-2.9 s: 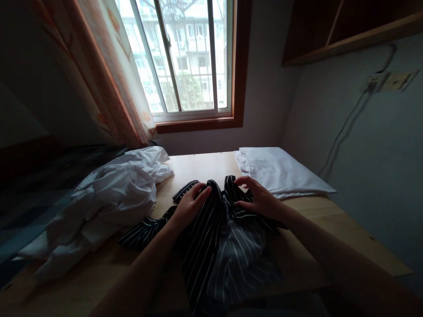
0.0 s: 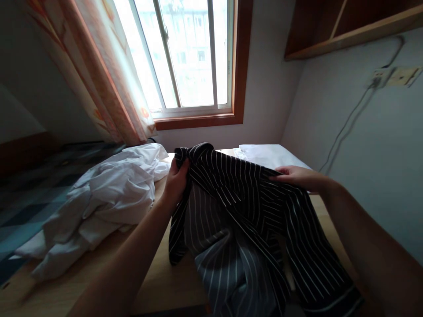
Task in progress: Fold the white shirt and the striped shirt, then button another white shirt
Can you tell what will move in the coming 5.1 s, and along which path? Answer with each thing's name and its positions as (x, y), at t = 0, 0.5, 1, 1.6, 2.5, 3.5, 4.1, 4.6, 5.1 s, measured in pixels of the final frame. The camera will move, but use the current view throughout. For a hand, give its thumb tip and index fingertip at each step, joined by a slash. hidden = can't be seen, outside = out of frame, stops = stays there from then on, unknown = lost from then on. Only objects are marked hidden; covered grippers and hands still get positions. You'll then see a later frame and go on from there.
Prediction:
black shirt with white stripes: (238, 216) (243, 210) (243, 206) (246, 215) (244, 215) (238, 208) (237, 206) (232, 206) (237, 215)
left hand: (188, 160)/(188, 155) (199, 163)/(199, 160) (205, 166)/(200, 162) (201, 214)/(187, 224) (223, 205)/(233, 196) (193, 200)/(189, 200) (186, 183)/(181, 179) (199, 209)/(199, 210) (192, 178)/(192, 176)
right hand: (271, 180)/(268, 183) (308, 174)/(313, 178) (260, 172)/(258, 167) (219, 208)/(216, 203) (229, 198)/(222, 199) (241, 176)/(240, 180) (239, 179)/(234, 173) (234, 195)/(228, 178) (231, 204)/(225, 181)

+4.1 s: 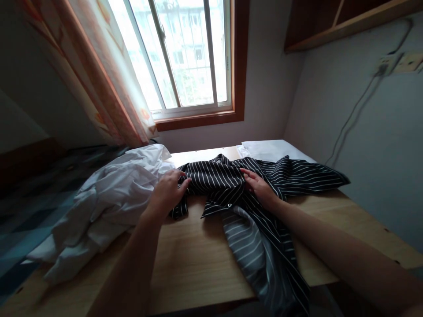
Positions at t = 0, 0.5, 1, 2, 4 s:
black shirt with white stripes: (245, 203) (238, 203) (245, 212) (240, 212) hidden
left hand: (191, 181)/(186, 178) (206, 208)/(206, 209) (198, 176)/(198, 175) (211, 208)/(201, 216) unknown
right hand: (245, 176)/(239, 170) (240, 192)/(233, 176) (237, 201)/(230, 178) (248, 187)/(241, 188) unknown

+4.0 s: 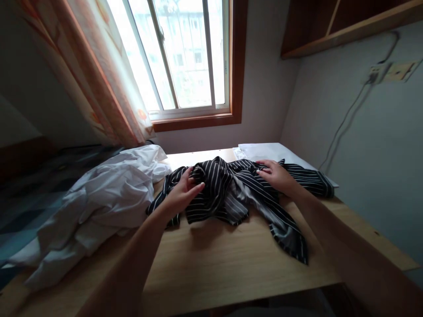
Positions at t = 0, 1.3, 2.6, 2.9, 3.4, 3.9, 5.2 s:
black shirt with white stripes: hidden (225, 225) (223, 234) (219, 235) (218, 238) (220, 241) (239, 237)

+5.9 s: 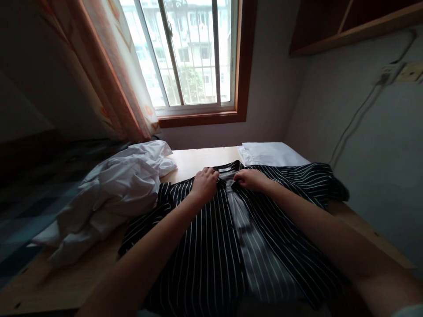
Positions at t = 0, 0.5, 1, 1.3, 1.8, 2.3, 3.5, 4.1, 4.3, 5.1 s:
left hand: (212, 180)/(216, 177) (218, 189)/(223, 181) (219, 187)/(223, 178) (220, 184)/(224, 181) (220, 182)/(221, 180) (217, 183)/(222, 184) (223, 185)/(221, 182) (224, 181)/(224, 183) (224, 182)/(224, 184) (223, 185)/(226, 185)
right hand: (239, 182)/(233, 182) (234, 186)/(232, 185) (232, 183)/(228, 181) (233, 181)/(230, 179) (229, 183)/(230, 181) (227, 187)/(228, 184) (227, 175)/(228, 176) (226, 180)/(226, 180) (226, 181)/(226, 180) (226, 187)/(226, 184)

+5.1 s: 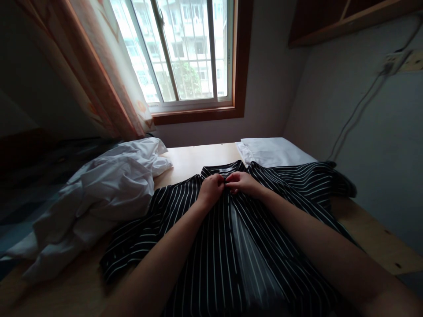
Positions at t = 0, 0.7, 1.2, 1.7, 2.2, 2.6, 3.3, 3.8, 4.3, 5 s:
left hand: (222, 183)/(225, 184) (227, 178)/(224, 183) (223, 180)/(222, 181) (222, 180)/(222, 178) (221, 181)/(222, 178) (223, 181)/(222, 177) (224, 182)/(221, 178) (224, 184)/(225, 179) (217, 185)/(221, 180) (215, 180)/(216, 183)
right hand: (225, 186)/(226, 183) (227, 183)/(225, 183) (227, 183)/(225, 182) (226, 183)/(225, 182) (226, 183)/(225, 181) (226, 181)/(226, 181) (225, 179)/(226, 181) (225, 178)/(227, 183) (229, 177)/(227, 180) (230, 185)/(224, 185)

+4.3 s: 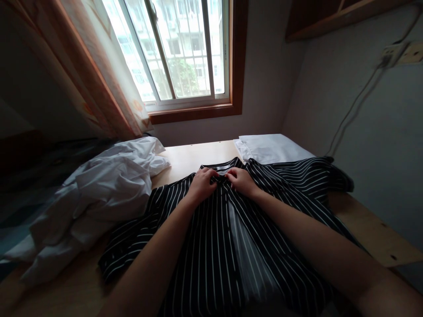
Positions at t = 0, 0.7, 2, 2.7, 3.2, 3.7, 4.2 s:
left hand: (215, 183)/(219, 178) (213, 178)/(213, 181) (199, 173)/(194, 176) (202, 168)/(203, 165) (196, 161)/(196, 156) (196, 175)/(189, 179) (194, 164)/(192, 164)
right hand: (226, 175)/(225, 178) (228, 183)/(222, 183) (250, 165)/(252, 162) (241, 165)/(244, 160) (237, 173)/(239, 167) (236, 168)/(239, 167) (246, 153)/(242, 152)

